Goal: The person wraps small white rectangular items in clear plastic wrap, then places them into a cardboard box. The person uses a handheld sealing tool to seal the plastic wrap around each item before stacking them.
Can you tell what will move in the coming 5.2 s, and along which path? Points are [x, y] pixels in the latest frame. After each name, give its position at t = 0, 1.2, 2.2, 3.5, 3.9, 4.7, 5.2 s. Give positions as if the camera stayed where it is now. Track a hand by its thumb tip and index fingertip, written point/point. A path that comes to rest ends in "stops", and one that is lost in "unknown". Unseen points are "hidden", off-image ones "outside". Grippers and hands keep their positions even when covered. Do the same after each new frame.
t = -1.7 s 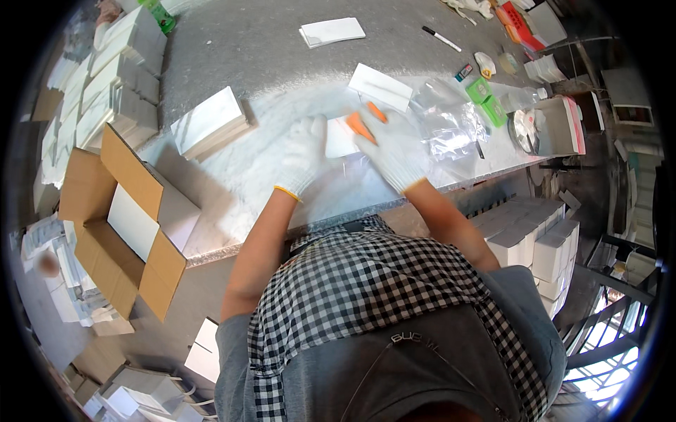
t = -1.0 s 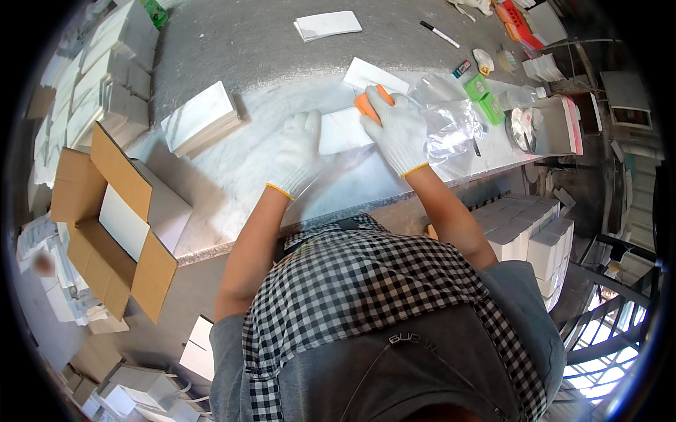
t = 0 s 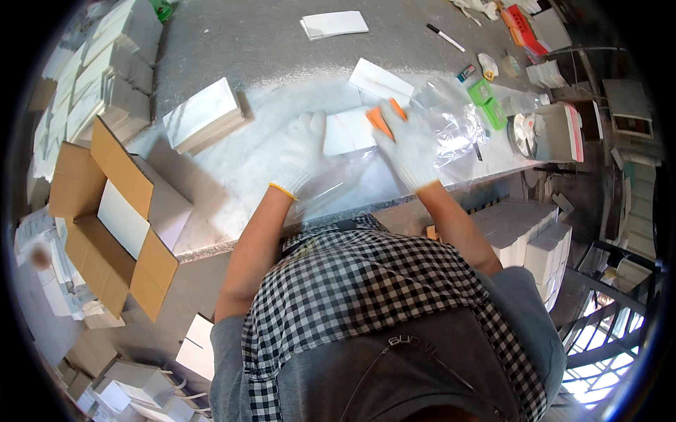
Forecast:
orange rectangular block: [384, 118] [376, 102] [378, 111] [405, 118] [397, 135] [399, 133] [400, 140]
right hand: [376, 132]/[381, 102] [370, 124]/[377, 95] [366, 123]/[378, 93] [398, 134]/[408, 107] [388, 150]/[394, 122] stops

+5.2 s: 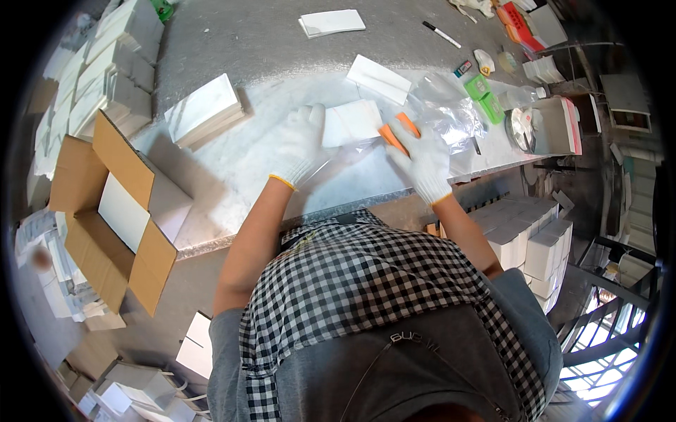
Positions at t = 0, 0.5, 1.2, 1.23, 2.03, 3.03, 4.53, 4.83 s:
orange rectangular block: [398, 132] [393, 117] [392, 131] [390, 127] [369, 139] [346, 101] [356, 119] [348, 104]
left hand: [345, 146]/[317, 114] [349, 146]/[318, 112] [350, 148]/[317, 113] [350, 148]/[318, 112] [344, 148]/[320, 110] [349, 149]/[320, 111] [345, 149]/[320, 108] [334, 147]/[306, 104]
right hand: [390, 144]/[390, 117] [386, 135]/[388, 107] [380, 137]/[382, 112] [380, 136]/[382, 110] [360, 149]/[359, 124] [341, 120]/[344, 93] [351, 136]/[352, 108] [343, 118]/[351, 90]

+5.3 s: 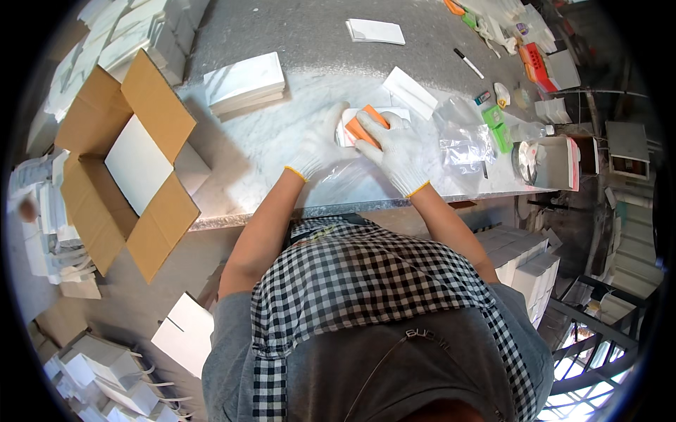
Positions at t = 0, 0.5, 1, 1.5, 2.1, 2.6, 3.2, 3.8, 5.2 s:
orange rectangular block: [365, 126] [364, 134] [364, 134] [366, 135] [365, 144] [359, 121] [361, 127] [361, 134] [368, 148]
right hand: [360, 145]/[362, 117] [359, 153]/[357, 127] [361, 154]/[360, 129] [360, 151]/[359, 123] [360, 155]/[360, 134] [355, 143]/[356, 117] [356, 143]/[357, 119] [358, 148]/[352, 124] [360, 161]/[363, 136]

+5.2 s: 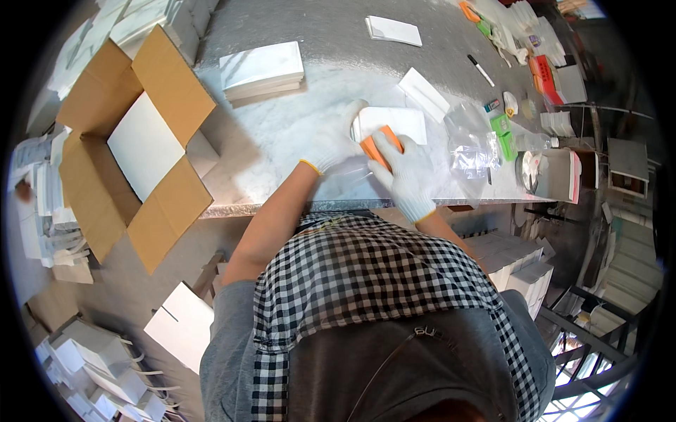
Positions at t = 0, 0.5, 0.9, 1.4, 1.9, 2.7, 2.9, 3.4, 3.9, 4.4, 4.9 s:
orange rectangular block: [381, 146] [379, 133] [375, 128] [374, 131] [385, 147] [378, 146] [373, 128] [431, 153] [427, 158] [415, 117] [390, 118]
left hand: [370, 143]/[363, 105] [370, 146]/[365, 105] [369, 144]/[366, 105] [369, 145]/[363, 104] [367, 148]/[365, 106] [369, 146]/[364, 107] [369, 146]/[365, 107] [368, 156]/[355, 118] [363, 160]/[351, 119] [361, 155]/[350, 112] [365, 150]/[355, 106]
right hand: [373, 158]/[376, 133] [371, 149]/[376, 122] [369, 148]/[373, 123] [368, 151]/[372, 124] [374, 158]/[379, 134] [368, 160]/[373, 135] [371, 143]/[381, 114] [425, 160]/[442, 142] [423, 163]/[439, 144] [406, 131]/[411, 107] [381, 131]/[388, 104]

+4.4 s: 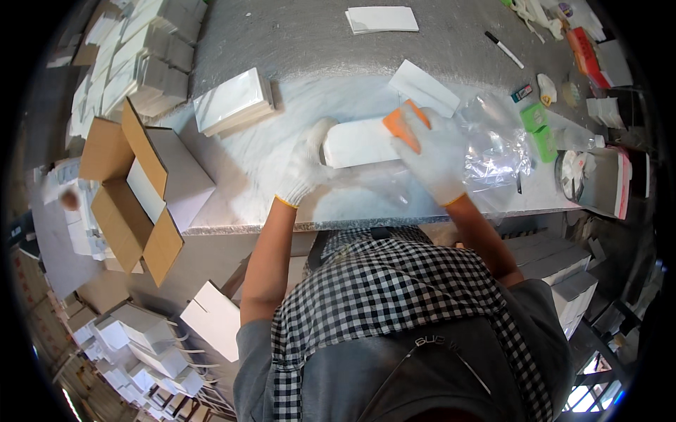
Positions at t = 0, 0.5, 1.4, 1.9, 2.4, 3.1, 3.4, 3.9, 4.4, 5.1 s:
orange rectangular block: [406, 124] [372, 131] [444, 144] [432, 167] [452, 162] [443, 174] stops
white marble tile: [424, 89] [424, 89] [424, 89] [424, 89] [424, 89] [424, 89] [416, 84] [396, 82] [357, 139] [364, 138]
clear plastic wrap sheet: [368, 186] [368, 186] [368, 186] [368, 186] [368, 186] [368, 186] [368, 186] [349, 183] [357, 182] [364, 164]
left hand: [352, 172]/[337, 125] [356, 166]/[341, 118] [347, 170]/[319, 125] [345, 185]/[318, 135] [351, 175]/[317, 118] [338, 167]/[307, 121] [338, 171]/[297, 132] [343, 179]/[339, 174] [348, 192]/[348, 194] [311, 172]/[325, 172]
right hand: [395, 144]/[397, 114] [366, 146]/[370, 114] [440, 153]/[460, 128] [418, 175]/[427, 147] [420, 153]/[416, 133] [425, 123]/[424, 97] [418, 108]/[427, 71] [403, 110]/[405, 65] [376, 157]/[353, 114] [401, 153]/[396, 142]

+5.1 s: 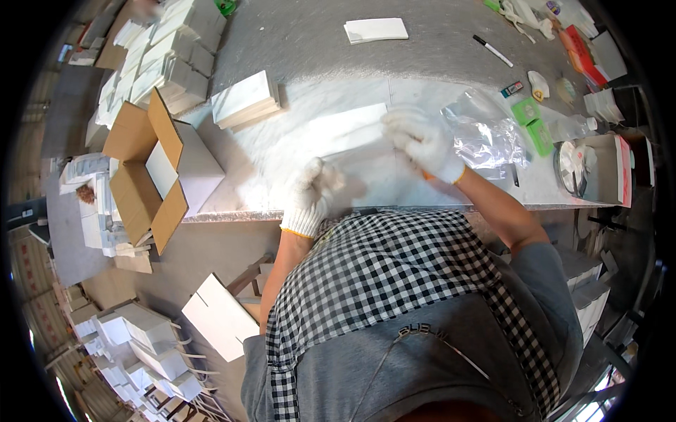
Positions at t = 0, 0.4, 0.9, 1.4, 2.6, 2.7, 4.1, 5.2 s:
thin bunch of white marble tiles: [376, 30] [376, 30] [376, 30] [376, 30] [351, 121] [349, 122] [358, 121] [371, 67]
clear plastic wrap sheet: [359, 153] [348, 109] [352, 99] [357, 94] [344, 96] [344, 97] [356, 95] [335, 90]
left hand: [310, 157]/[323, 159] [332, 139]/[302, 124] [335, 114]/[311, 107] [341, 97]/[340, 95] [343, 95]/[344, 96] [344, 95]/[345, 96] [323, 99]/[330, 101] [326, 69]/[330, 72]
right hand: [389, 137]/[384, 128] [379, 101]/[373, 98] [379, 99]/[375, 96] [384, 87]/[386, 83] [367, 139]/[351, 100] [366, 140]/[350, 101] [388, 85]/[382, 81] [397, 74]/[372, 72]

